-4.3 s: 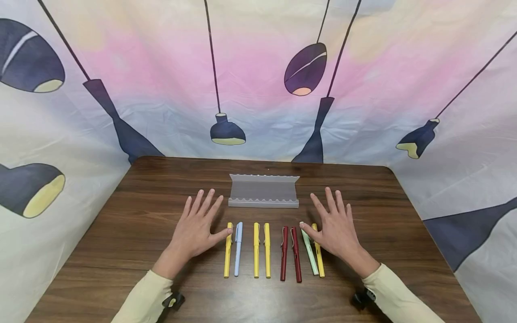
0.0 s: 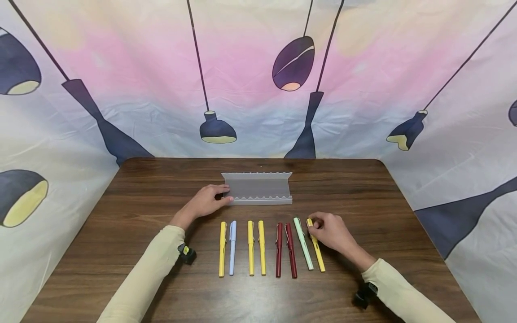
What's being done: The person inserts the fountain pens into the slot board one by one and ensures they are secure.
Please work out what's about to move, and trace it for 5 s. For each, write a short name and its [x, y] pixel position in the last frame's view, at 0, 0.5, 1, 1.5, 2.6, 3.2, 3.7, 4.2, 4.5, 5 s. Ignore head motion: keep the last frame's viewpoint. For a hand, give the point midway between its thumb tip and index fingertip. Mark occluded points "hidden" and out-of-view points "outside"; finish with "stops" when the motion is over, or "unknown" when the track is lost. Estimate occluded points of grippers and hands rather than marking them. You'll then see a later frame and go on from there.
yellow fountain pen: [316, 245] [320, 240] [316, 221] [310, 203] [294, 178] [289, 177] stops
right hand: [304, 225] [307, 219] [306, 199] [300, 183] [288, 160] [285, 160] [281, 164] stops

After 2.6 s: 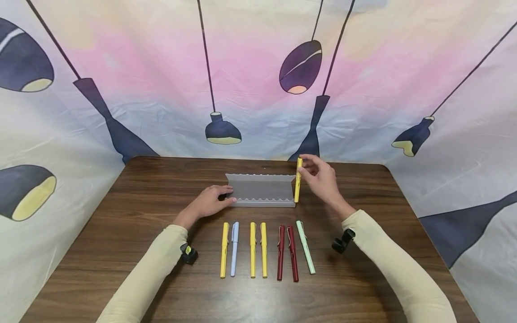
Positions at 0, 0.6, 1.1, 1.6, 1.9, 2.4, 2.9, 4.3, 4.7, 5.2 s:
right hand: [293, 162] [289, 162] [285, 166] [285, 168] [285, 167] [285, 166] [291, 169] [294, 223] [292, 226] [291, 227]

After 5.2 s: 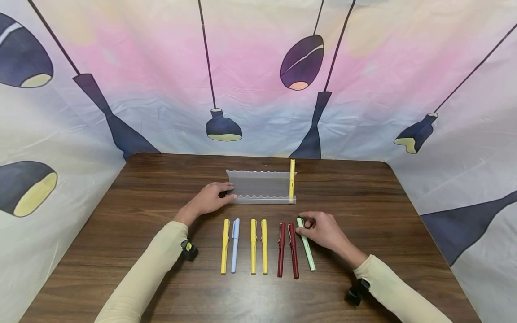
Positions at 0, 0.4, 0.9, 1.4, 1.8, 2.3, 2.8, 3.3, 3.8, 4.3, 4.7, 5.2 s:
mint green fountain pen: [306, 244] [306, 244] [308, 239] [306, 231] [303, 220] [299, 209] [296, 196] [292, 186] [289, 178] [286, 177] [286, 179] [284, 180]
right hand: [292, 224] [292, 225] [295, 220] [295, 211] [292, 200] [289, 189] [287, 178] [285, 168] [284, 161] [281, 161] [279, 164] [277, 166]

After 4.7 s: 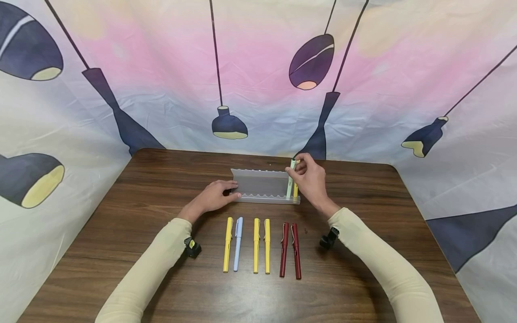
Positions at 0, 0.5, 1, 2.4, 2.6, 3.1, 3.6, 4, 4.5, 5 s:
right hand: [284, 164] [282, 166] [283, 166] [292, 174] [294, 181] [291, 205] [287, 224] [286, 229] stops

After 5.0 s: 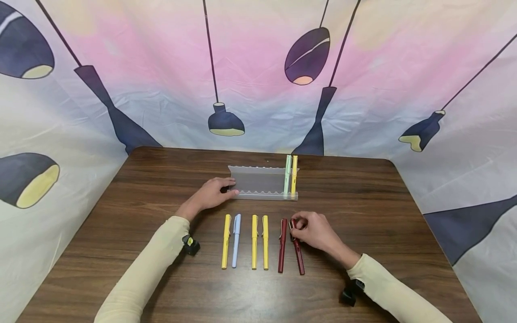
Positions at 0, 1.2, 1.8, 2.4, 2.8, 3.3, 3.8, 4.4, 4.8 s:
dark red fountain pen: [297, 247] [301, 225] [294, 210] [290, 191] [287, 180] [285, 173] [283, 173] stops
right hand: [287, 227] [292, 205] [289, 190] [286, 172] [282, 163] [281, 158] [278, 158] [275, 162] [274, 161]

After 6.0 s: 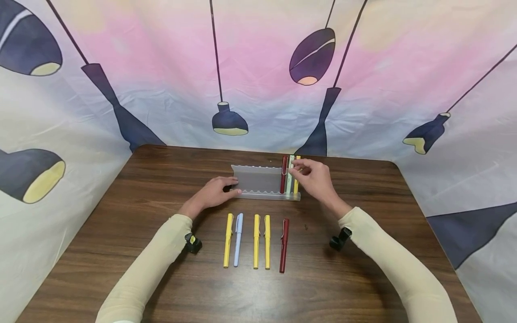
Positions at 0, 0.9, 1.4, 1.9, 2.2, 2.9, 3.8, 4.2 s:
dark red fountain pen: [284, 246] [284, 246] [284, 246] [284, 246] [284, 245] [289, 245] [291, 237] [290, 225]
right hand: [284, 167] [282, 205] [278, 222] [275, 225] [274, 225] [278, 225] [280, 214] [280, 204]

